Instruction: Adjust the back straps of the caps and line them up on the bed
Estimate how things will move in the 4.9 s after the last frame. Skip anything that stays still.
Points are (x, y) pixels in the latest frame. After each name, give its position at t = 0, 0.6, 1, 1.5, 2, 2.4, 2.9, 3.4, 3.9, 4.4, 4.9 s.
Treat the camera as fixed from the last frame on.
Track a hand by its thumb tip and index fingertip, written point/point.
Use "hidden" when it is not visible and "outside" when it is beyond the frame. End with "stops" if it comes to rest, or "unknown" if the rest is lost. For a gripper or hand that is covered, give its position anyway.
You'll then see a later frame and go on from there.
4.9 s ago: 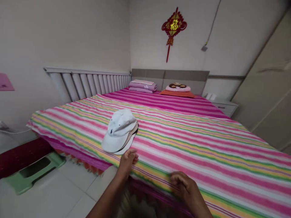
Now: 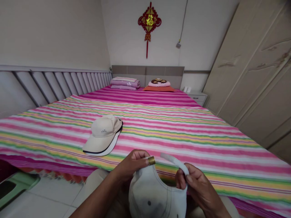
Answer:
white cap with dark logo: (157, 194) (153, 197) (151, 197) (151, 198) (149, 200) (148, 200) (148, 203) (148, 206) stops
left hand: (151, 160)/(150, 163) (149, 168)/(152, 167) (149, 165)/(151, 161) (151, 171)/(153, 161) (147, 162)/(149, 158) (146, 161)/(150, 159) (147, 165)/(151, 161) (150, 170)/(152, 163) (147, 171)/(149, 163) (149, 174)/(150, 167) (146, 171)/(148, 165)
right hand: (186, 175)/(180, 174) (189, 167)/(181, 165) (185, 162)/(181, 163) (178, 164)/(178, 170) (164, 164)/(166, 177) (158, 167)/(160, 179) (157, 167)/(158, 180) (155, 168)/(157, 179) (154, 171)/(155, 182) (153, 168)/(155, 183) (154, 171)/(158, 182)

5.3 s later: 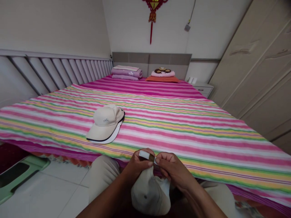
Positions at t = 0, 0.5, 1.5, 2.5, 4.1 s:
white cap with dark logo: (150, 193) (152, 191) (153, 192) (160, 187) (166, 169)
left hand: (152, 163)/(153, 156) (151, 154)/(152, 158) (154, 157)/(153, 160) (152, 153)/(152, 155) unknown
right hand: (155, 157)/(159, 167) (158, 149)/(162, 162) (158, 159)/(161, 165) (177, 161)/(175, 165) (208, 148)/(188, 146)

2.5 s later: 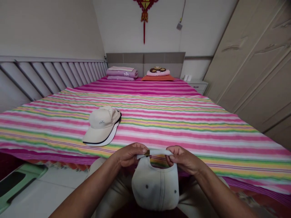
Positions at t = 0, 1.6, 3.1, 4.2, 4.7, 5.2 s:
white cap with dark logo: (156, 185) (159, 166) (162, 149) (170, 148) (174, 144) (186, 139)
right hand: (170, 157)/(170, 162) (198, 143)/(180, 143) (194, 130)/(174, 132) (183, 148)/(178, 144) (197, 151)/(184, 147) (211, 159)/(199, 149)

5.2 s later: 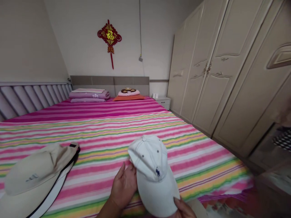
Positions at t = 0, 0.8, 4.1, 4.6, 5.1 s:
white cap with dark logo: (152, 170) (168, 140) (164, 143) stops
beige cap: (32, 180) (32, 180) (32, 180) (31, 176) (64, 166)
left hand: (127, 162)/(136, 159) (130, 176)/(137, 173) outside outside outside/(53, 201)
right hand: (177, 191)/(167, 178) (181, 154)/(179, 148) unknown

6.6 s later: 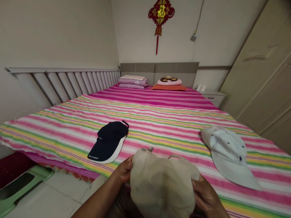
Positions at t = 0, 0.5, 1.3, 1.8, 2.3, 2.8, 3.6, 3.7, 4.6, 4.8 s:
beige cap: (163, 185) (168, 186) (167, 191) (162, 191) (159, 190) (155, 189) (153, 191) (152, 190) (150, 194) (151, 195)
left hand: (135, 166)/(140, 158) (143, 161)/(143, 156) (149, 153)/(151, 152) (166, 159)/(173, 153) (173, 156)/(176, 148) (169, 172)/(170, 156) (164, 169)/(175, 155) (162, 164)/(173, 154) (163, 170)/(165, 156) (164, 171)/(166, 159)
right hand: (191, 181)/(176, 162) (200, 189)/(185, 166) (205, 188)/(194, 185) (225, 177)/(219, 183) (211, 172)/(200, 173) (191, 166)/(191, 176) (184, 161)/(184, 171) (184, 161)/(183, 171) (177, 169)/(180, 180) (177, 169)/(182, 182)

